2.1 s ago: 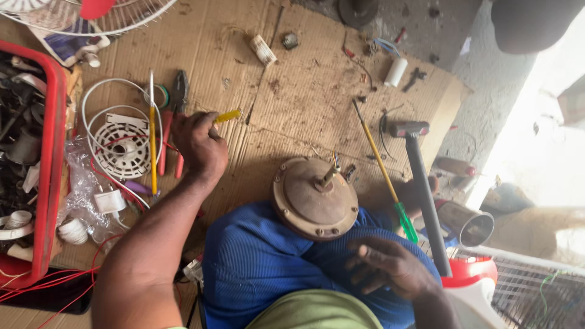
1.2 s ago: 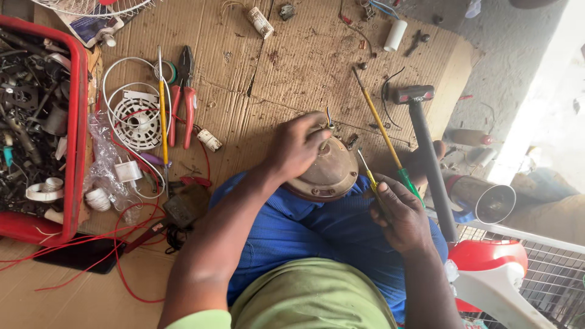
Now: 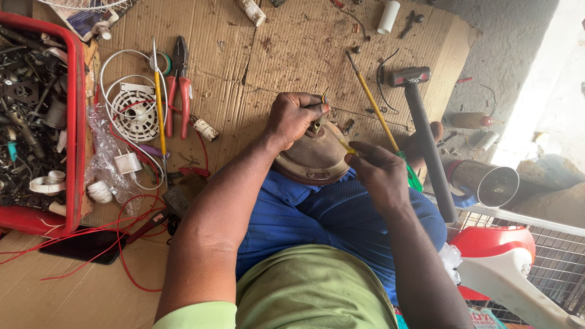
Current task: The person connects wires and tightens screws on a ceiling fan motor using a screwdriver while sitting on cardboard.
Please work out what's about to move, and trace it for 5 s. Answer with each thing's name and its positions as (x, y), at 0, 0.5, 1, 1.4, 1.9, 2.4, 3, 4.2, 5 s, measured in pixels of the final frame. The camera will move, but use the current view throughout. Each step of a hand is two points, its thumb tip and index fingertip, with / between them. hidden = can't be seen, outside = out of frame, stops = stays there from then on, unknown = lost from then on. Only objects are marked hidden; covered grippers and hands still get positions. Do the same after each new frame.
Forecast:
small yellow tester screwdriver: (350, 150) (340, 150) (332, 148) (334, 146) (334, 147) (338, 142) (339, 140) hidden (347, 147)
left hand: (328, 106)/(330, 105) (327, 107)/(327, 103) (328, 109)/(326, 105) (327, 110)/(325, 105) (326, 110)/(326, 106) (335, 112)/(321, 106) (338, 112)/(322, 115) (336, 108)/(328, 111) (338, 109)/(329, 110)
right hand: (350, 159)/(353, 146) (340, 158)/(340, 143) (331, 153)/(337, 141) (336, 151)/(335, 139) (331, 152)/(331, 140) (339, 146)/(343, 135) (341, 142)/(345, 131) (344, 141)/(334, 127) (339, 156)/(341, 140)

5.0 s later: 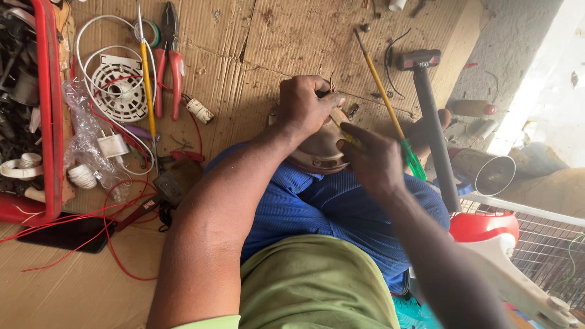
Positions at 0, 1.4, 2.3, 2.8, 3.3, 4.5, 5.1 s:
small yellow tester screwdriver: (350, 138) (343, 129) (364, 130) (346, 144) (349, 138) (343, 144) (348, 136)
right hand: (343, 147)/(344, 130) (349, 135)/(345, 136) (359, 144)/(355, 122) (357, 141)/(347, 141) (347, 143)/(349, 127) (348, 144)/(345, 137) (348, 148)/(348, 129)

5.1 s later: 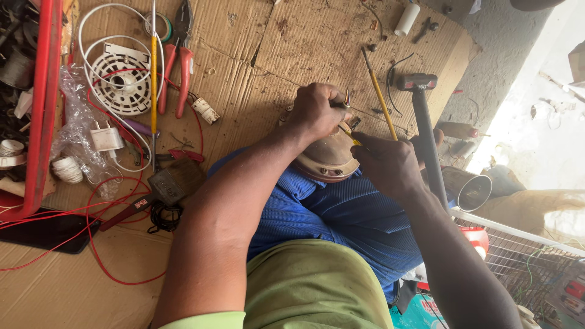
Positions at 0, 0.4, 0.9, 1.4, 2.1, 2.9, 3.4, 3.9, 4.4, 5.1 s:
small yellow tester screwdriver: (355, 141) (355, 142) (344, 134) (352, 141) (348, 139) (346, 160) (411, 101) (357, 71) (363, 70) (370, 72)
left hand: (348, 114)/(342, 106) (329, 118)/(329, 116) (327, 115)/(325, 115) (332, 114)/(330, 111) (331, 116)/(330, 114) (330, 113)/(324, 115) stops
right hand: (355, 152)/(355, 135) (355, 153)/(354, 136) (355, 150)/(345, 135) (355, 147)/(352, 140) (348, 155)/(344, 136) (352, 178)/(359, 172) (414, 116)/(413, 88) (342, 87)/(345, 87) (346, 93)/(351, 90) (349, 93)/(350, 94)

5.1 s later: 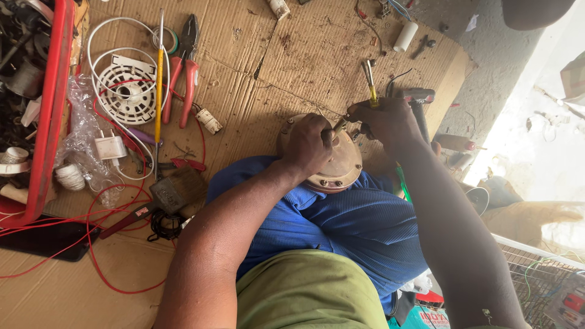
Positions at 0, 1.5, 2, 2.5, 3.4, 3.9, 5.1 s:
small yellow tester screwdriver: (373, 92) (363, 87) (370, 92) (360, 88) (352, 86) (364, 89) (360, 95)
right hand: (353, 113)/(353, 113) (368, 124)/(350, 117) (368, 135)/(348, 120) (353, 120)/(359, 127) (377, 128)/(362, 127) (350, 120)/(356, 126) (344, 120)/(354, 130)

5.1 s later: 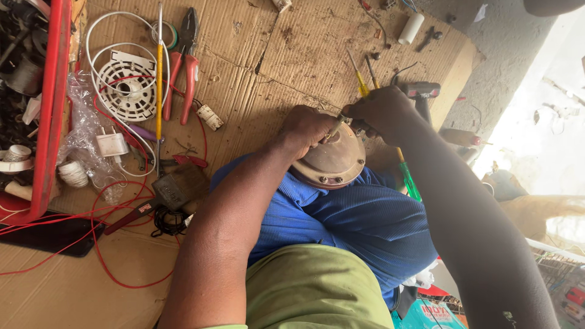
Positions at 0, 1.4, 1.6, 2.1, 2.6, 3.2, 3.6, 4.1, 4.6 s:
small yellow tester screwdriver: (362, 86) (371, 91) (368, 87) (375, 98) (364, 157) (358, 151) (355, 146) (360, 150) (365, 151)
left hand: (334, 126)/(328, 133) (334, 135)/(329, 135) (332, 133)/(329, 134) (337, 141)/(330, 136) (338, 131)/(337, 134) (342, 133)/(337, 133) (340, 133)/(337, 134) (342, 134)/(337, 138) (337, 136)/(335, 140)
right hand: (346, 111)/(356, 122) (352, 112)/(347, 119) (347, 110)/(347, 118) (360, 147)/(360, 123) (365, 165)/(366, 153) (359, 162)/(362, 149) (357, 162)/(359, 148) (363, 162)/(364, 146) (366, 156)/(364, 145)

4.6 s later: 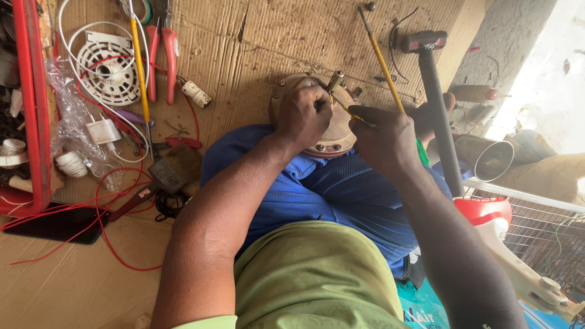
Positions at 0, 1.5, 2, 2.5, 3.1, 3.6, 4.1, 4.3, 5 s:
small yellow tester screwdriver: (354, 116) (356, 120) (369, 90) (374, 84) (352, 100) (354, 82) (412, 56) (454, 24) (349, 129)
left hand: (326, 102)/(324, 107) (329, 118)/(326, 117) (322, 95)/(312, 91) (335, 91)/(329, 84) (331, 89)/(330, 83) (332, 92)/(333, 78) (331, 94)/(330, 80) (335, 96)/(329, 80) (330, 52)/(330, 64)
right hand: (355, 122)/(353, 110) (358, 125)/(354, 113) (385, 109)/(376, 102) (379, 91)/(377, 81) (347, 115)/(356, 96) (353, 106)/(351, 89) (405, 82)/(405, 37) (425, 67)/(437, 43) (346, 136)/(351, 120)

